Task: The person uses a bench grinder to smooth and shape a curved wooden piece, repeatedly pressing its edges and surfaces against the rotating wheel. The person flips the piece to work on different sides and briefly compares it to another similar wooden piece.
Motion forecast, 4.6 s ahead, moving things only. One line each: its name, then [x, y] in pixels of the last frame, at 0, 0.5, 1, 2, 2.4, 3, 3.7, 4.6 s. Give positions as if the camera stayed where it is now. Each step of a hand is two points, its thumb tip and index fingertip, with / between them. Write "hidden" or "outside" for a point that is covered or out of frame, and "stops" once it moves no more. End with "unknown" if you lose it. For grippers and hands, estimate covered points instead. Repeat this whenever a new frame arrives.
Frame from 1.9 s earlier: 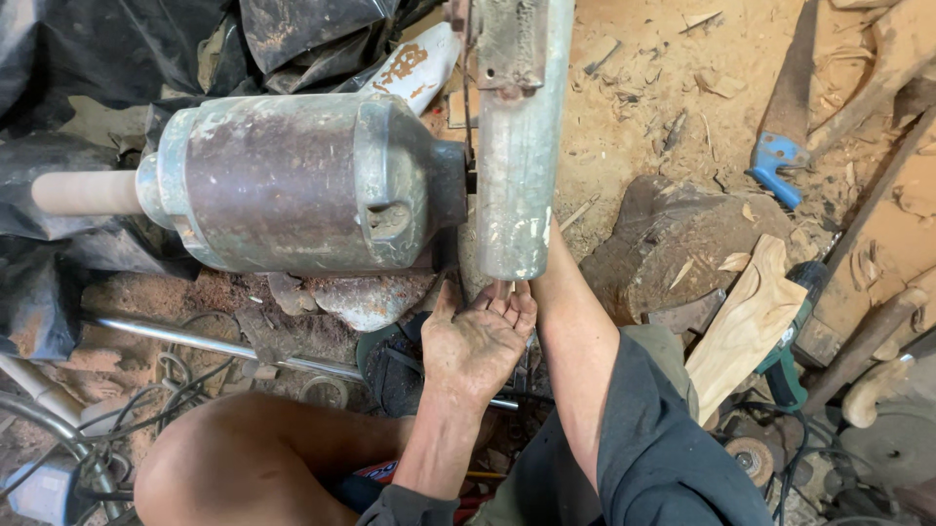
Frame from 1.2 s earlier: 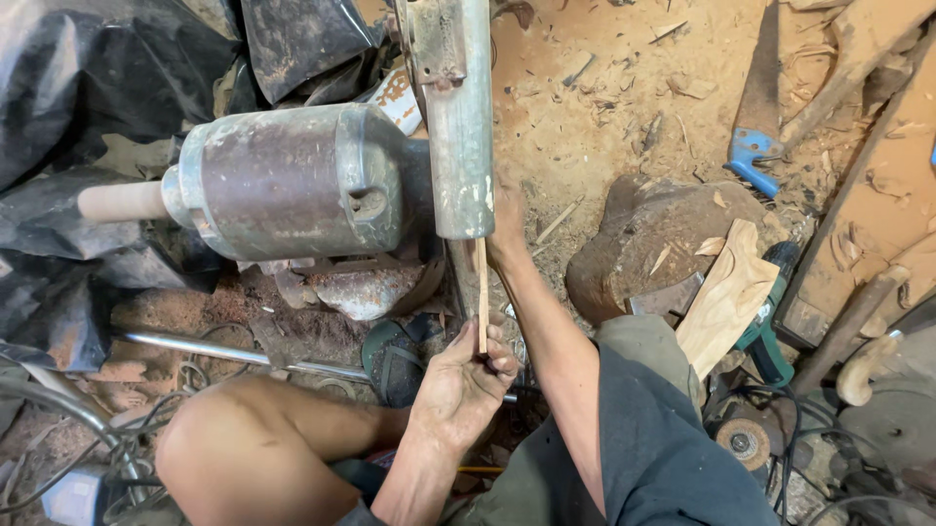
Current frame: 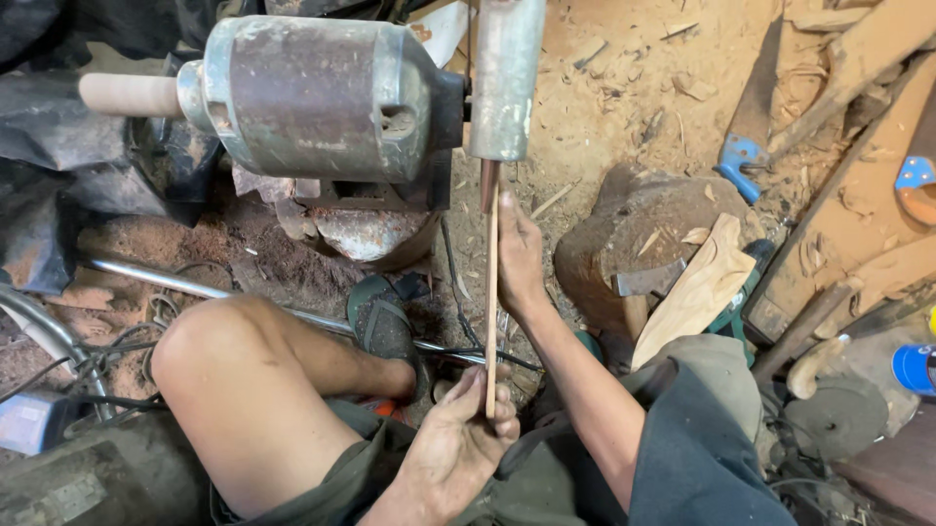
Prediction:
curved flat wooden piece with dark streaks: [493, 300] [500, 247] [503, 226] [495, 241] [556, 231] [608, 423] [519, 346] [509, 328]
left hand: [481, 377]/[498, 374] [481, 266]/[495, 264] [449, 213]/[494, 205] [483, 291]/[499, 295] [487, 371]/[485, 350] [571, 331]/[566, 310] [509, 351]/[512, 315] [530, 291]/[513, 250]
right hand: [508, 198]/[492, 200] [503, 142]/[494, 153] [517, 109]/[506, 118] [496, 162]/[485, 171] [608, 187]/[596, 187] [622, 385]/[627, 355] [558, 231]/[527, 239] [527, 166]/[509, 183]

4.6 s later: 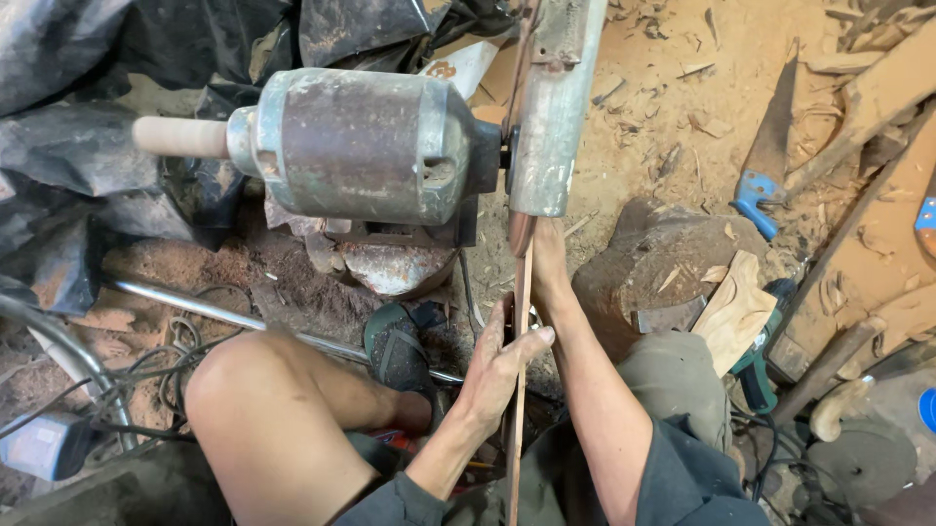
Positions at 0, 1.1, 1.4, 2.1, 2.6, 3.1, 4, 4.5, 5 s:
curved flat wooden piece with dark streaks: [521, 365] [637, 331] [665, 369] [522, 299] [534, 262] [531, 279] [555, 250] [536, 234] [540, 215]
left hand: [546, 334]/[527, 290] [658, 497]/[651, 448] [606, 448]/[603, 408] [507, 344]/[513, 334] [519, 268]/[523, 264] [518, 296]/[522, 288] [535, 291]/[540, 281] [507, 223]/[526, 222] [483, 197]/[524, 188]
right hand: [540, 206]/[521, 221] [705, 362]/[680, 330] [760, 280]/[712, 242] [539, 181]/[516, 195] [544, 153]/[532, 152] [545, 163]/[537, 159] [576, 194]/[546, 201] [548, 151]/[537, 150] [556, 128]/[545, 129]

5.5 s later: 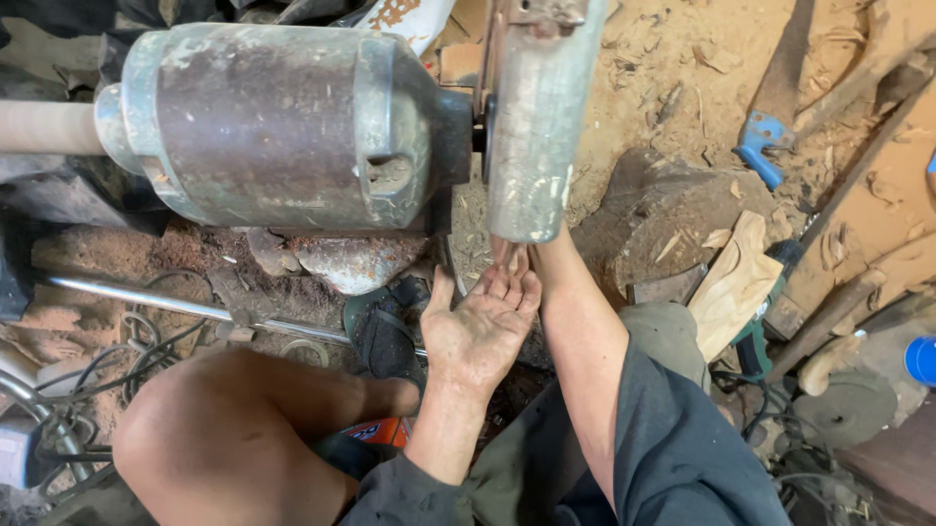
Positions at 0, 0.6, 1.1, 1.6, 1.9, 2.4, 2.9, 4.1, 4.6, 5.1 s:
curved flat wooden piece with dark streaks: [513, 257] [521, 261] [512, 259] [502, 257] [495, 256] [516, 282] [560, 387] [504, 298] [515, 252] [506, 260]
left hand: [437, 266]/[494, 263] [429, 290]/[487, 281] [433, 257]/[495, 243] [448, 262]/[501, 242] [470, 278]/[500, 271] [494, 380]/[509, 375] outside/[534, 515] [478, 366]/[500, 360] [439, 271]/[503, 255] [455, 278]/[501, 272]
right hand: [524, 138]/[510, 137] [515, 158]/[501, 160] [517, 135]/[503, 139] [500, 133]/[486, 139] [498, 139]/[484, 146] [544, 193]/[502, 215] [637, 293]/[593, 281] [530, 180]/[498, 196] [544, 124]/[525, 128] [515, 140]/[499, 145]

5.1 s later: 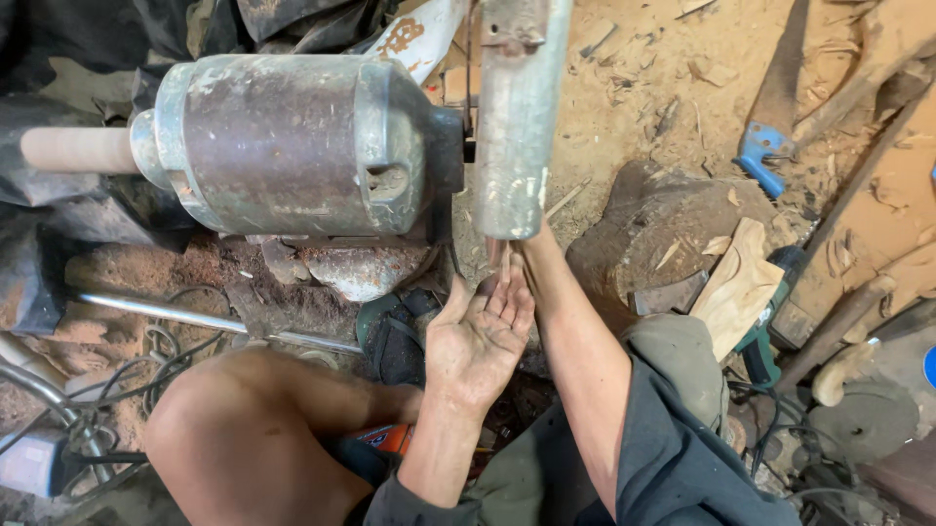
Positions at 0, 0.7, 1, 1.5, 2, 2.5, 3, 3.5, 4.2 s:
curved flat wooden piece with dark streaks: [505, 260] [502, 332] [513, 391] [564, 357] [505, 403] [604, 365] [520, 416] [513, 399] [521, 313]
left hand: [455, 276]/[498, 268] [491, 436]/[501, 431] [506, 510]/[520, 499] outside/[485, 506] [439, 472]/[437, 416] [534, 472]/[528, 412] [510, 476]/[519, 438] [498, 426]/[509, 401] [484, 376]/[520, 371]
right hand: [508, 149]/[494, 156] [521, 259]/[494, 242] [531, 328]/[513, 283] [611, 355]/[617, 301] [569, 400]/[574, 358] [654, 355]/[638, 321] [541, 285]/[508, 295] [523, 238]/[496, 269] [520, 140]/[502, 154]

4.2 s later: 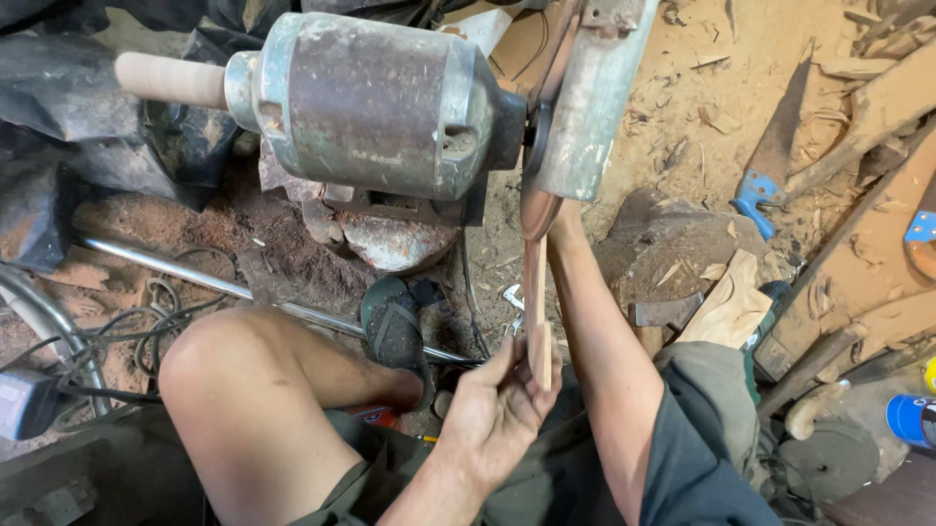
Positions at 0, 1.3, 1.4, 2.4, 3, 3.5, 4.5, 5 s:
curved flat wooden piece with dark streaks: [537, 292] [548, 235] [577, 229] [681, 312] [656, 341] [637, 319] [569, 279] [532, 254]
left hand: [502, 338]/[536, 337] [531, 329]/[526, 307] [527, 357]/[525, 331] [521, 397]/[520, 390] [527, 364]/[550, 375] [573, 382]/[579, 356] [591, 391]/[568, 340] [564, 301]/[546, 261]
right hand: [552, 138]/[531, 150] [612, 128]/[588, 129] [627, 158]/[612, 147] [697, 327]/[700, 296] [663, 353]/[658, 326] [687, 307]/[632, 281] [596, 229]/[553, 245] [545, 172]/[523, 184]

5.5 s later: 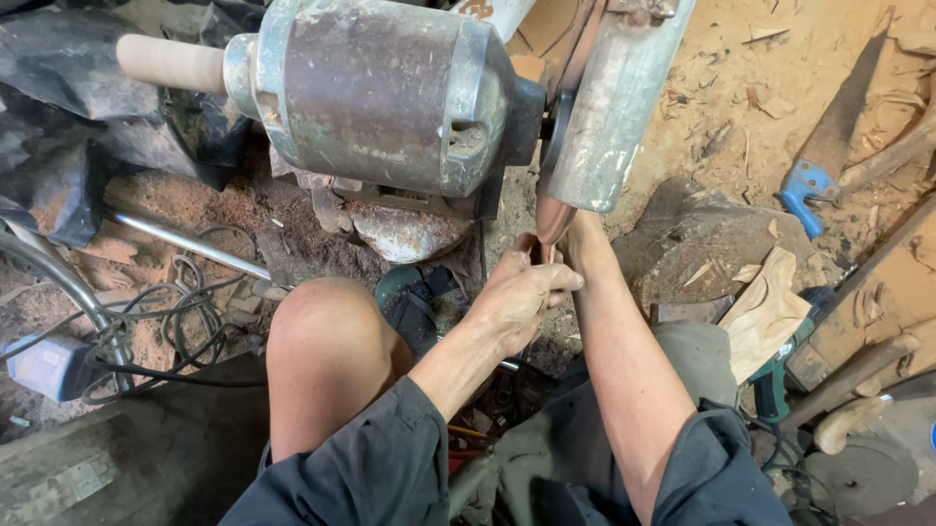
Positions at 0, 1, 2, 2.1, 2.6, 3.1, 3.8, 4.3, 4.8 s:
curved flat wooden piece with dark streaks: [547, 251] [546, 252] [565, 279] [559, 264] [550, 259] [544, 287] [534, 333] [555, 296] [541, 288]
left hand: [575, 281]/[559, 245] [567, 287]/[557, 239] [564, 382]/[545, 321] [560, 361]/[546, 321] [553, 317]/[547, 289] [542, 367]/[536, 335] [529, 429]/[520, 391] [556, 379]/[546, 327] [547, 349]/[541, 299]
right hand: [570, 153]/[550, 161] [575, 154]/[557, 161] [604, 201]/[561, 206] [604, 190]/[563, 195] [567, 169]/[557, 169] [574, 201]/[542, 215] [566, 250]/[559, 228] [585, 192]/[557, 195] [556, 176]/[547, 186]

